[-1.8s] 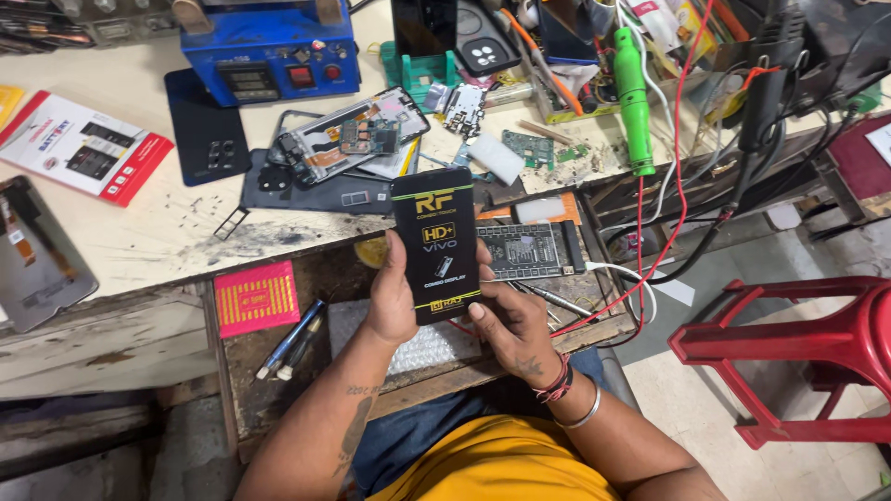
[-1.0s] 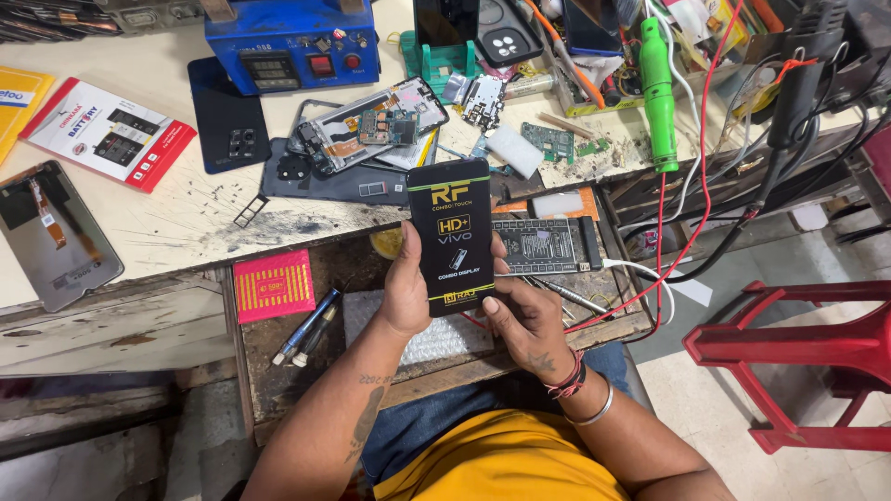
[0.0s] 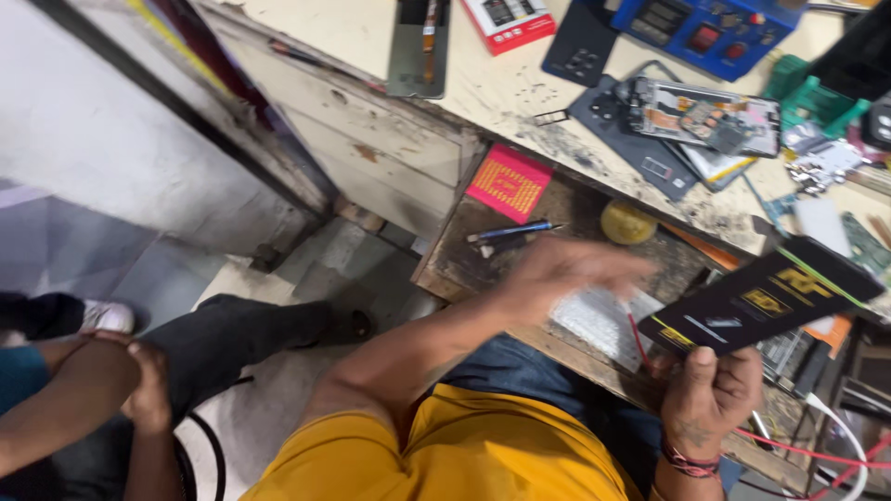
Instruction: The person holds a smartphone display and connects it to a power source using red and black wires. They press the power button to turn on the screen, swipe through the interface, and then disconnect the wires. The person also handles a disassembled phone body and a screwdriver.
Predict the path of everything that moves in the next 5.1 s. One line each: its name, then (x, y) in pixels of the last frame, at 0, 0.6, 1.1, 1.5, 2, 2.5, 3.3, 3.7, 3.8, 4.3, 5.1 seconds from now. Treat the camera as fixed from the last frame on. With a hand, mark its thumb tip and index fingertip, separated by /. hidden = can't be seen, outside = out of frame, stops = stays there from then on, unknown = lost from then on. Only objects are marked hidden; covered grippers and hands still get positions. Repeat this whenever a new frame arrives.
black smartphone display with yellow RF lettering: (759, 302) (759, 305) (729, 308) (700, 305) (690, 302) (687, 297) (684, 291) (685, 290) (684, 291) (679, 290) (667, 286)
left hand: (588, 264)/(630, 280) (631, 241)/(677, 268) (702, 249)/(765, 305) (678, 238)/(755, 285) (669, 236)/(748, 287) (666, 228)/(747, 291) (662, 223)/(745, 289) (661, 223)/(743, 287) (663, 222)/(746, 289) (662, 223)/(744, 283) (651, 219)/(730, 284)
right hand: (706, 347)/(705, 342) (710, 351)/(710, 349) (695, 361)/(698, 350) (669, 365)/(669, 346) (657, 362)/(659, 353) (657, 365)/(679, 345) (663, 362)/(675, 368) (662, 362)/(675, 369) (662, 361)/(675, 369) (658, 359)/(669, 368) (651, 356)/(661, 363)

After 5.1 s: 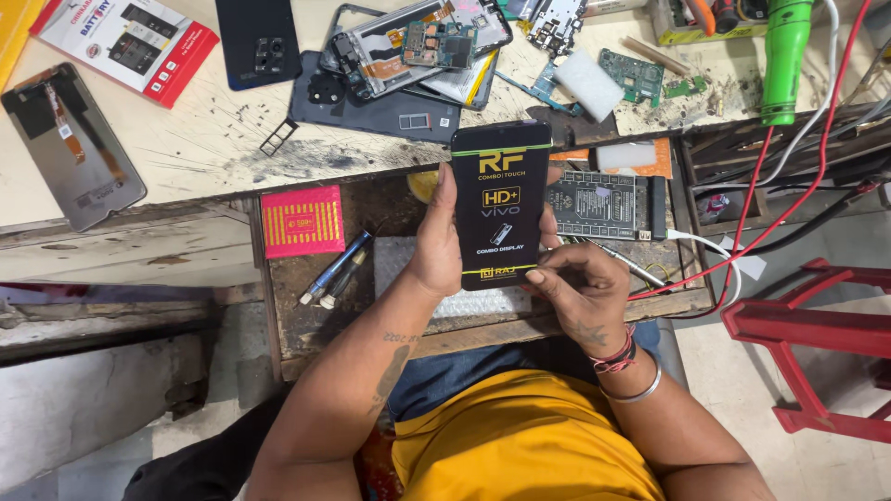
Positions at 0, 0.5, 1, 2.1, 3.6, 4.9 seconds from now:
black smartphone display with yellow RF lettering: (500, 206) (501, 205) (501, 203) (504, 202) (504, 196) (617, 162)
left hand: (434, 166)/(543, 173) (435, 165)/(544, 169) (434, 163)/(543, 170) (436, 164)/(543, 165) (434, 156)/(546, 161) (552, 258)/(549, 185)
right hand: (533, 270)/(544, 269) (533, 272)/(545, 269) (536, 272)/(546, 269) (547, 265)/(555, 259) (534, 289)/(558, 265) (603, 215)/(593, 206)

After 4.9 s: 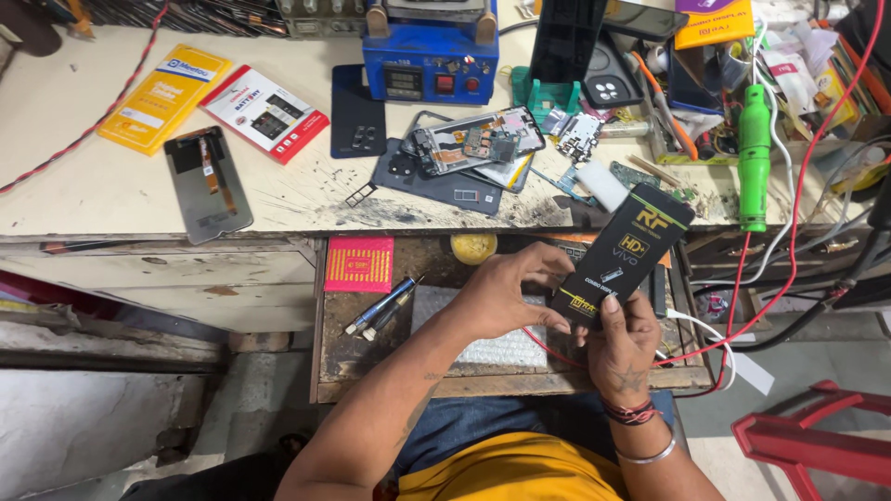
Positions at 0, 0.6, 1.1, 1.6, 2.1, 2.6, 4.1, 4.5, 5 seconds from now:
black smartphone display with yellow RF lettering: (625, 255) (604, 196) (606, 205) (532, 243) (525, 244) (520, 244) (532, 254) stops
left hand: (568, 328)/(568, 266) (556, 281)/(538, 248) (556, 285)/(539, 234) (510, 237)/(559, 234) (476, 230)/(555, 229) (470, 224)/(551, 231) (482, 233)/(555, 243) (481, 230)/(554, 234) (482, 229)/(552, 235)
right hand: (614, 298)/(605, 290) (601, 245)/(591, 238) (601, 253)/(590, 242) (551, 284)/(542, 273) (551, 286)/(537, 275) (584, 282)/(577, 269) (578, 299)/(570, 250) (577, 297)/(564, 261) (562, 297)/(545, 275)

